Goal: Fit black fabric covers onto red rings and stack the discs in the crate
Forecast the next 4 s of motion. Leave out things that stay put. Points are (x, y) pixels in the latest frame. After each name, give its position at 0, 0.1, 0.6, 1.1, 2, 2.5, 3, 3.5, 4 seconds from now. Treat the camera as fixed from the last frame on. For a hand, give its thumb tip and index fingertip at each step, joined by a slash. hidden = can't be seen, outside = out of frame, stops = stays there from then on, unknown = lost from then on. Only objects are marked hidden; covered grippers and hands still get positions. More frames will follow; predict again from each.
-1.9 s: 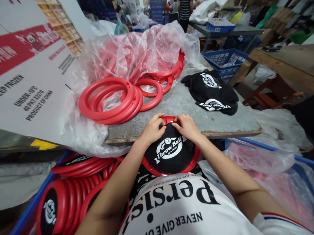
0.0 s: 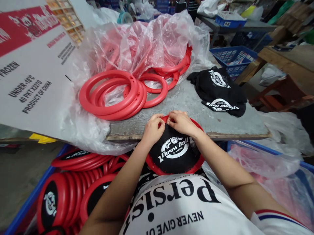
red ring with black Throw Ball fabric cover: (174, 147) (174, 147) (175, 147) (176, 145) (179, 124) (177, 123) (180, 125) stops
stack of red plastic rings: (112, 94) (112, 94) (112, 94) (112, 94) (112, 94) (112, 94) (112, 94) (108, 93) (67, 55)
left hand: (162, 124)/(164, 126) (162, 123)/(164, 125) (159, 123)/(163, 122) (145, 124)/(146, 122) (147, 125)/(146, 123) (151, 125)/(149, 121) (152, 127)/(151, 121) (132, 110)/(125, 99) (55, 74)/(70, 75)
right hand: (169, 122)/(169, 124) (169, 121)/(169, 124) (171, 121)/(171, 117) (174, 117)/(176, 113) (194, 105)/(195, 105) (192, 106)/(192, 105) (194, 110)/(193, 108) (199, 109)/(198, 107) (199, 110)/(198, 109)

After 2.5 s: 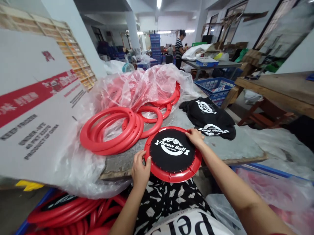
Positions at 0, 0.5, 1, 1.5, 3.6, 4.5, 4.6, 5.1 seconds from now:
stack of red plastic rings: (110, 131) (110, 131) (108, 130) (79, 106) (118, 128) stops
red plastic ring half with ribbed underside: (149, 121) (149, 121) (149, 121) (149, 121) (149, 121) (152, 115) (153, 113) (163, 92)
left hand: (148, 156)/(146, 152) (149, 158)/(148, 152) (129, 143)/(124, 133) (67, 124)/(78, 121) (119, 134)/(117, 128) (123, 140)/(124, 133) (124, 140)/(124, 132) (130, 139)/(126, 132)
right hand: (186, 132)/(187, 131) (188, 136)/(188, 134) (193, 135)/(193, 133) (193, 136)/(192, 135) (191, 129)/(191, 128) (162, 104)/(163, 102) unknown

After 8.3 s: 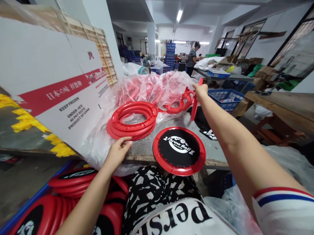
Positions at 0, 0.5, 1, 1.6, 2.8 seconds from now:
red ring with black Throw Ball fabric cover: (179, 149) (179, 149) (180, 148) (180, 148) (200, 216)
smooth red plastic ring half: hidden (202, 97) (206, 79) (189, 136) (210, 121)
left hand: (134, 142)/(132, 138) (152, 152)/(151, 147) (159, 152)/(155, 146) (157, 152)/(154, 147) (162, 209)/(162, 202)

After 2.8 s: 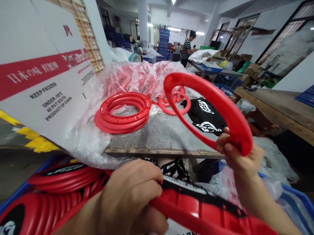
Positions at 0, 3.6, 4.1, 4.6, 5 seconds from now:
red ring with black Throw Ball fabric cover: (196, 202) (178, 200) stops
smooth red plastic ring half: (207, 113) (178, 199) (175, 197) (176, 198) (175, 200)
right hand: (224, 145)/(222, 137) (222, 198)/(199, 187) (223, 201)/(199, 190) (225, 203)/(200, 190) (226, 206)/(200, 192)

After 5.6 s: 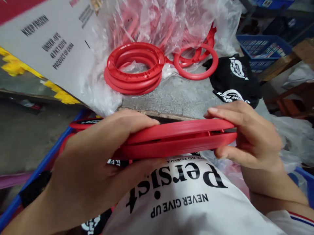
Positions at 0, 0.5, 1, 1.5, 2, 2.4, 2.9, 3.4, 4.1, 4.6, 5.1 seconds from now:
red ring with black Throw Ball fabric cover: (177, 145) (166, 136) (169, 130) (169, 132) (169, 134) (172, 135) (172, 134) (179, 129) (178, 126) (177, 124) (173, 123)
smooth red plastic ring half: (177, 130) (165, 128) (168, 121) (167, 123) (168, 127) (171, 128) (172, 127) (178, 122) (177, 119) (177, 117) (172, 118)
left hand: (167, 157)/(162, 130) (169, 139)/(165, 128) (173, 130)/(169, 121) (173, 130)/(169, 121) (175, 134)/(169, 127) (176, 136)/(172, 126) (163, 138)/(163, 128) (172, 135)/(171, 123) (174, 127)/(173, 122) (169, 124)/(168, 114) (175, 124)/(174, 120)
right hand: (215, 159)/(209, 114) (174, 127)/(176, 125) (177, 110)/(180, 119) (176, 112)/(178, 120) (175, 116)/(177, 125) (181, 115)/(181, 126) (201, 104)/(191, 114) (208, 105)/(198, 115) (197, 106)/(188, 112) (211, 100)/(200, 112) (181, 105)/(184, 115)

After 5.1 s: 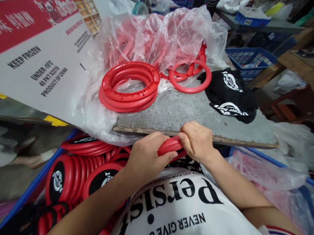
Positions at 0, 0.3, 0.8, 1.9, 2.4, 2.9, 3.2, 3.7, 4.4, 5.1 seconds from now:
red ring with black Throw Ball fabric cover: (172, 150) (177, 145) (173, 150) (179, 151) (174, 151) (173, 153) (177, 150) (177, 152) (179, 148) (181, 150)
smooth red plastic ring half: (170, 144) (176, 137) (172, 142) (178, 143) (173, 143) (171, 147) (177, 141) (176, 146) (178, 140) (180, 141)
left hand: (174, 150)/(173, 145) (172, 151)/(171, 136) (164, 155)/(163, 144) (178, 152)/(177, 140) (168, 154)/(166, 139) (176, 154)/(175, 142) (165, 155)/(163, 139) (176, 157)/(175, 143) (169, 154)/(168, 140) (165, 154)/(165, 141)
right hand: (179, 131)/(183, 139) (202, 121)/(195, 131) (205, 126)/(195, 135) (189, 131)/(190, 138) (204, 127)/(193, 132) (183, 131)/(185, 141) (216, 123)/(205, 132) (190, 131)/(191, 139) (209, 123)/(198, 126) (220, 119)/(208, 131)

